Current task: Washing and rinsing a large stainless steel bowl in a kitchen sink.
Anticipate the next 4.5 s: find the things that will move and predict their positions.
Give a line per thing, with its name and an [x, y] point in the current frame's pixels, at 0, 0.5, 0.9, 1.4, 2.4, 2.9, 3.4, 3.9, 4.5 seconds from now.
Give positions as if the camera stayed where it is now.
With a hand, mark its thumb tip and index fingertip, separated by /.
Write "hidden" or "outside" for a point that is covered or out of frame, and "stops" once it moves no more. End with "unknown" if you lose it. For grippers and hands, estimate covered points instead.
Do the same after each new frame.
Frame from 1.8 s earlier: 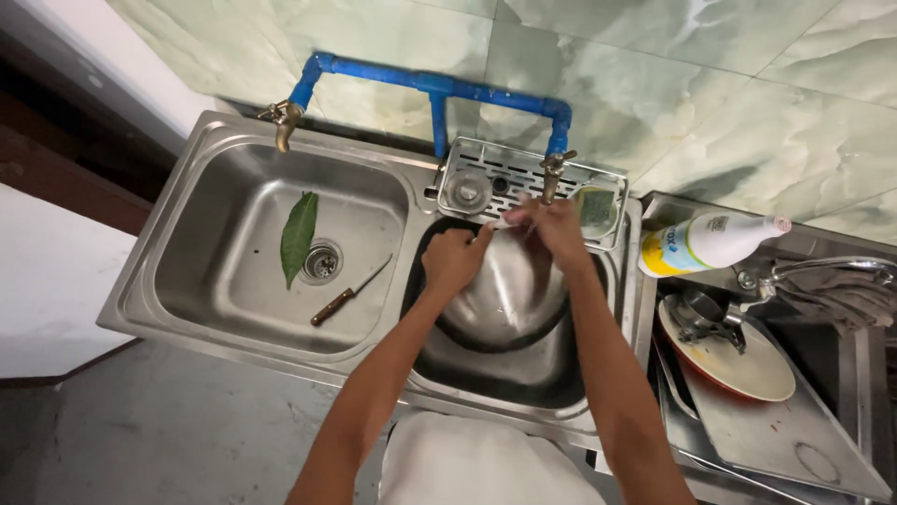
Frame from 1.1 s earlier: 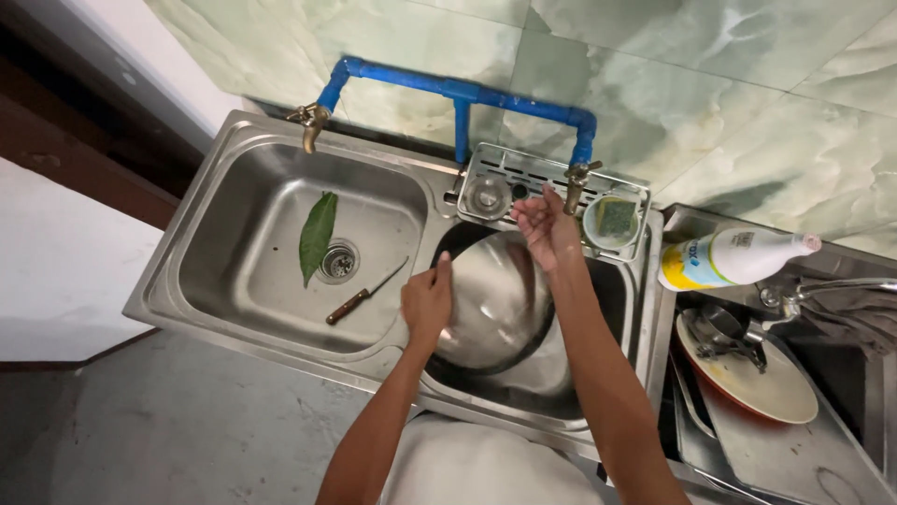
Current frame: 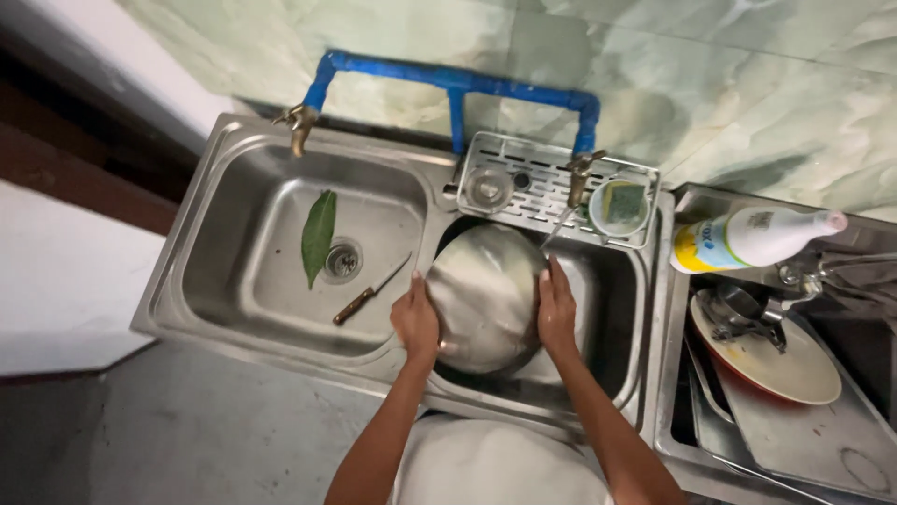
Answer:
large stainless steel bowl: [485, 297] [492, 304] [504, 313] [505, 304] [490, 293] [482, 294] [489, 290] [498, 300] [500, 295]
left hand: [416, 276]/[428, 311] [419, 289]/[443, 313] [429, 304]/[433, 335] [457, 268]/[445, 304] [424, 271]/[432, 307] [413, 276]/[431, 308] [413, 275]/[434, 296] [423, 292]/[432, 326] [448, 260]/[444, 295]
right hand: [542, 275]/[550, 257] [500, 321]/[509, 288] [569, 272]/[541, 275] [560, 245]/[545, 247] [556, 273]/[546, 267] [563, 216]/[544, 215] [473, 325]/[469, 294] [562, 276]/[536, 276] [568, 235]/[550, 230]

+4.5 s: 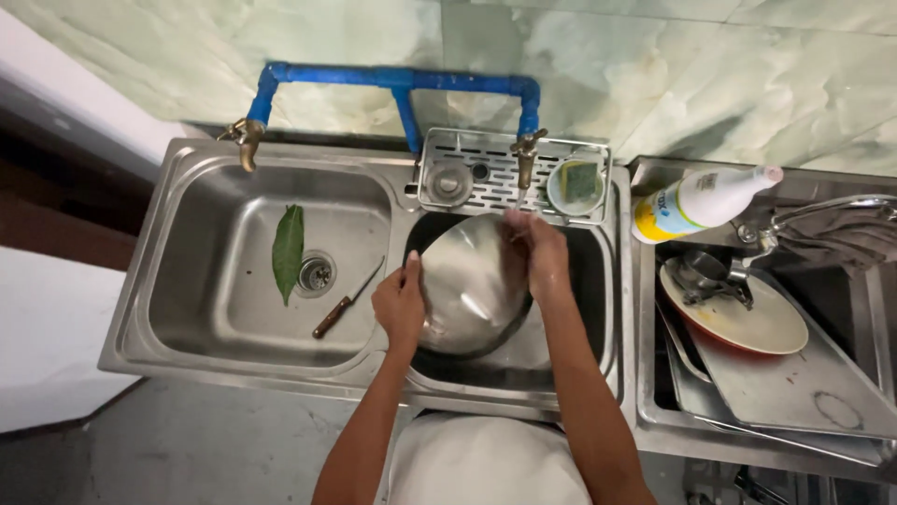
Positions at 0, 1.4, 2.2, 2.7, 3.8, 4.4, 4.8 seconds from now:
large stainless steel bowl: [474, 283] [516, 265] [544, 248] [542, 234] [542, 234] [517, 253] [497, 253]
left hand: [417, 254]/[418, 289] [430, 217]/[445, 224] [476, 185]/[470, 200] [523, 188]/[507, 164] [447, 216]/[444, 214] [416, 226]/[439, 228] [395, 244]/[420, 249]
right hand: [534, 216]/[517, 213] [600, 218]/[580, 225] [643, 238]/[627, 234] [631, 234]/[617, 229] [620, 241]/[602, 231] [603, 213]/[587, 212] [584, 221]/[568, 217]

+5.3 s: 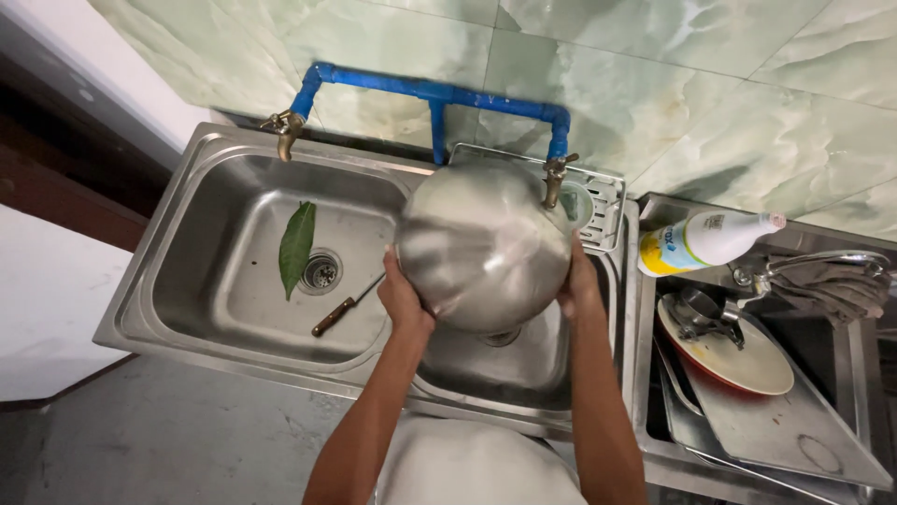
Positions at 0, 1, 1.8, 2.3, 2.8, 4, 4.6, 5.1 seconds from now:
large stainless steel bowl: [484, 247] [471, 247] [494, 239] [473, 257] [494, 298] [592, 296] [603, 292] [572, 302]
left hand: [387, 249]/[413, 249] [382, 256]/[408, 254] [405, 239]/[427, 244] [391, 256]/[418, 267] [459, 299]/[437, 318] [525, 285]/[533, 291] [531, 266]/[550, 278] [483, 261]/[500, 257]
right hand: [576, 234]/[548, 237] [560, 230]/[556, 217] [587, 200]/[575, 200] [535, 239]/[544, 215] [582, 263]/[538, 276] [656, 343]/[649, 311] [648, 339]/[634, 310] [649, 337]/[675, 309]

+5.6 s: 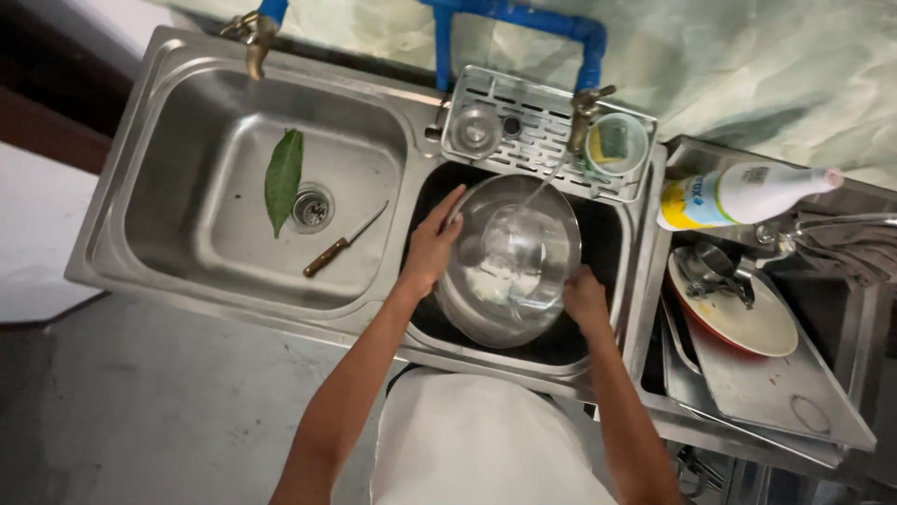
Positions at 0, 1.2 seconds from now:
left hand: [462, 217]/[461, 188] [459, 243]/[480, 214]
right hand: [567, 280]/[571, 275] [525, 240]/[524, 229]

